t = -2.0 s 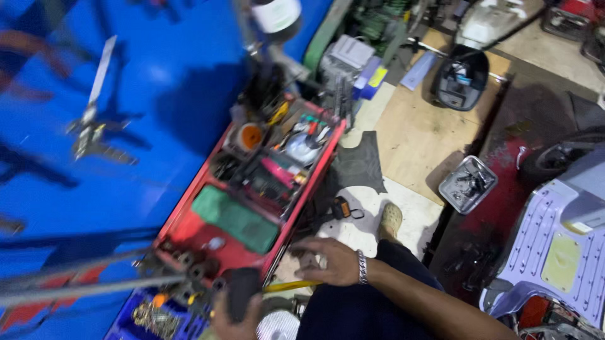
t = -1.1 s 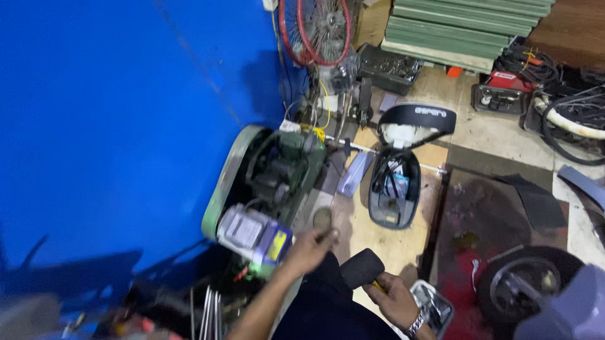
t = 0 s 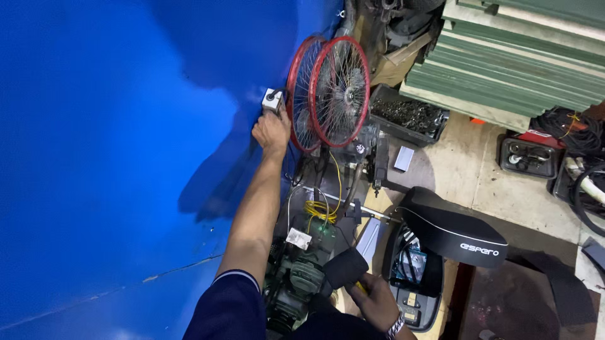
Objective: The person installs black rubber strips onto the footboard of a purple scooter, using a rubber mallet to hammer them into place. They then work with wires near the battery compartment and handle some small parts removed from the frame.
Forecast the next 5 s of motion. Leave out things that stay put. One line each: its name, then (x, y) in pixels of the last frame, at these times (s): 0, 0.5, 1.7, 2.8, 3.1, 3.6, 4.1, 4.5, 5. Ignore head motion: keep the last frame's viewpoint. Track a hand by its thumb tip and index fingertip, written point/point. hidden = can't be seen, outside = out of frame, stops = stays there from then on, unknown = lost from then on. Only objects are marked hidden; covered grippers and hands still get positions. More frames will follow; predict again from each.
rubber mallet with yellow handle: (347, 270) (345, 264) (343, 264) (345, 264) (345, 263) (343, 261) (338, 256) (340, 258) (400, 289)
left hand: (282, 107)/(271, 115) (282, 110)/(273, 119) (281, 108)/(274, 120) (282, 109)/(274, 119) (281, 110)/(273, 119) (283, 110)/(275, 119) (283, 111)/(274, 119) (283, 112)/(273, 118) (372, 177)/(367, 181)
right hand: (350, 287)/(348, 282) (348, 280)/(348, 280) (346, 279)/(347, 280) (348, 279)/(351, 283) (348, 278)/(347, 276) (346, 276)/(349, 277) (343, 273)/(344, 273) (345, 275)/(346, 274) (398, 302)/(397, 298)

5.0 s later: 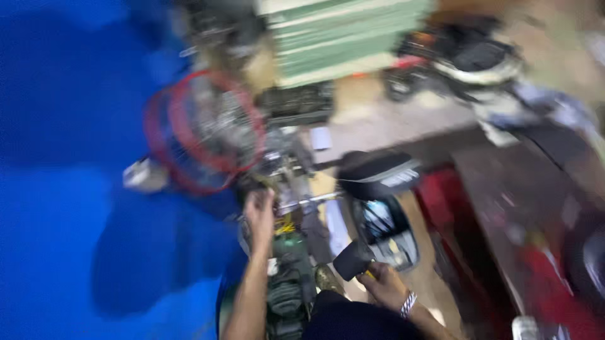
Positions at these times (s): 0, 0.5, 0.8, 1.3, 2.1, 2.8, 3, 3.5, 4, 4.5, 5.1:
rubber mallet with yellow handle: (354, 262) (478, 335) outside outside (420, 287) (409, 284) (433, 295) outside outside outside outside
bunch of black rubber strips: (374, 217) (374, 217) (374, 217) (374, 217) (365, 212) (354, 215) (372, 235) outside outside outside outside
left hand: (271, 188)/(271, 193) outside outside outside (371, 221)/(347, 221) (355, 222)/(352, 225) (370, 238)/(370, 243) outside outside outside outside
right hand: (357, 275)/(357, 271) outside/(454, 339) outside outside (409, 303)/(410, 308) (400, 299)/(401, 306) (421, 311)/(418, 311) outside outside outside outside

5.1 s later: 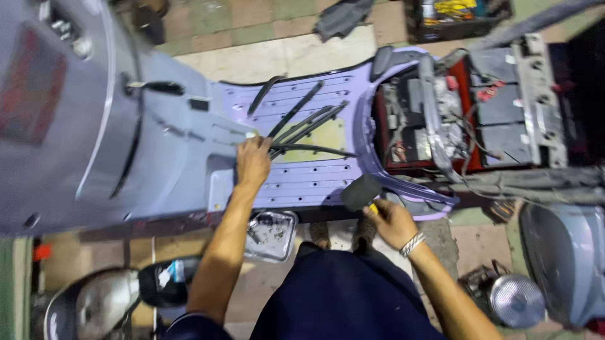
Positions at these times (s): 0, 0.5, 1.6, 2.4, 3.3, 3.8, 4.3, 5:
rubber mallet with yellow handle: (363, 194) (383, 146) (341, 103) stops
black rubber strip: (317, 148) (315, 149) (282, 180) (283, 179) (357, 176) (396, 181) (373, 195) (366, 205)
left hand: (266, 152)/(271, 139) (273, 161)/(271, 151) (259, 197)/(251, 188) (231, 198)/(229, 193) (243, 165)/(239, 162) (249, 157)/(241, 146) (231, 219)/(230, 219) (272, 160)/(259, 159)
right hand: (364, 209)/(369, 208) (385, 164)/(387, 156) (331, 182)/(319, 155) (324, 174)/(322, 164) (351, 157)/(346, 155) (399, 163)/(395, 154) (372, 178)/(370, 170) (362, 193)/(358, 186)

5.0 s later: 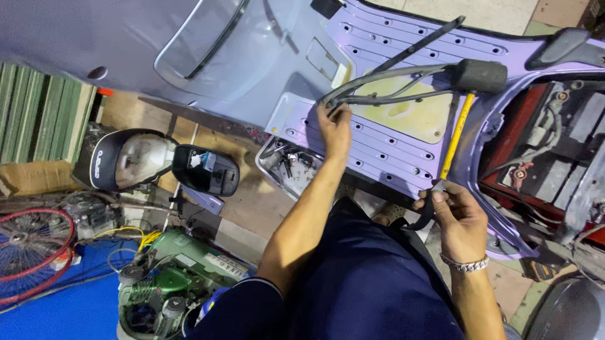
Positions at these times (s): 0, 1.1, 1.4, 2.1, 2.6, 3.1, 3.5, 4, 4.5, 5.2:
bunch of black rubber strips: (388, 80) (400, 73) (391, 77) stops
black rubber strip: (428, 208) (423, 179) (399, 124) (398, 117) stops
black rubber strip: (380, 76) (431, 61) (438, 53) (379, 151) (348, 167) (353, 167) (358, 164) (358, 160) (363, 156) (345, 162)
left hand: (348, 107)/(335, 99) (347, 97)/(345, 86) (355, 78)/(358, 67) (361, 198)/(359, 190) (307, 145)/(309, 144) (300, 136)/(292, 144) (299, 133)/(283, 122) (295, 133)/(288, 127) (296, 134)/(257, 134) (292, 140)/(287, 134)
right hand: (435, 196)/(434, 186) (445, 160)/(441, 151) (459, 94)/(478, 78) (377, 138)/(368, 127) (361, 169)/(361, 160) (354, 164)/(351, 154) (355, 164)/(351, 152) (354, 165)/(357, 155) (352, 155)/(357, 150) (337, 190)/(335, 172)

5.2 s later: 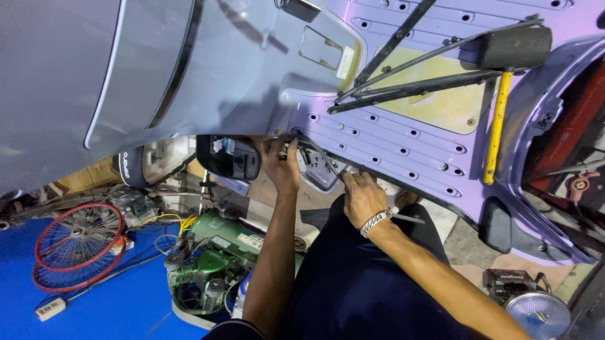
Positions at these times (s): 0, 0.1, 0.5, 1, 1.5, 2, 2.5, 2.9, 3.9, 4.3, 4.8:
black rubber strip: (348, 183) (347, 182) (345, 172) (341, 169) (341, 164) (344, 164) (331, 154) (320, 143) (311, 125) (312, 125) (318, 123)
left hand: (296, 142)/(290, 136) (296, 142)/(289, 137) (299, 140)/(289, 130) (300, 132)/(292, 127) (299, 132)/(288, 127) (301, 133)/(291, 129) (300, 136)/(286, 132) (300, 136)/(292, 136) (299, 131)/(285, 128) stops
right hand: (349, 193)/(345, 174) (349, 193)/(344, 173) (347, 185)/(343, 164) (337, 170)/(341, 165) (340, 166)/(346, 162) (341, 165)/(347, 160) (322, 148)/(328, 128) (307, 137)/(313, 128) (307, 131)/(313, 127) (307, 131)/(317, 120) (311, 131)/(319, 119)

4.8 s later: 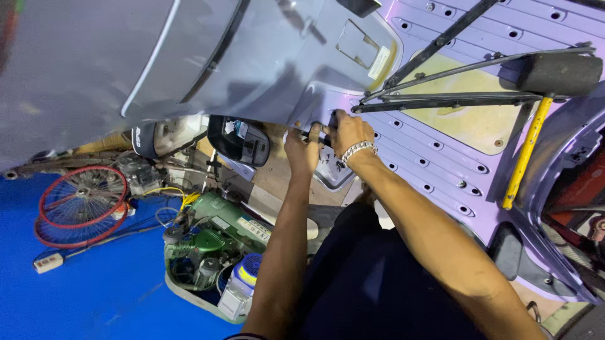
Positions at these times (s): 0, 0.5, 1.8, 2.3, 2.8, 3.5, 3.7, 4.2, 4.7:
black rubber strip: (336, 125) (340, 146) (364, 155) (364, 154) (361, 152) (360, 154) (365, 161) (382, 165) (385, 178)
left hand: (316, 129)/(306, 125) (318, 129)/(304, 124) (354, 148)/(351, 139) (357, 145)/(350, 139) (354, 149)/(348, 138) (350, 148)/(347, 137) (347, 159)/(347, 147) (336, 180)/(349, 148) (375, 177)/(376, 163)
right hand: (328, 132)/(338, 121) (334, 151)/(346, 146) (362, 155)/(369, 159) (361, 154)/(372, 159) (359, 154)/(374, 156) (357, 155)/(376, 154) (358, 156)/(380, 154) (377, 163)/(396, 169) (389, 189)/(396, 184)

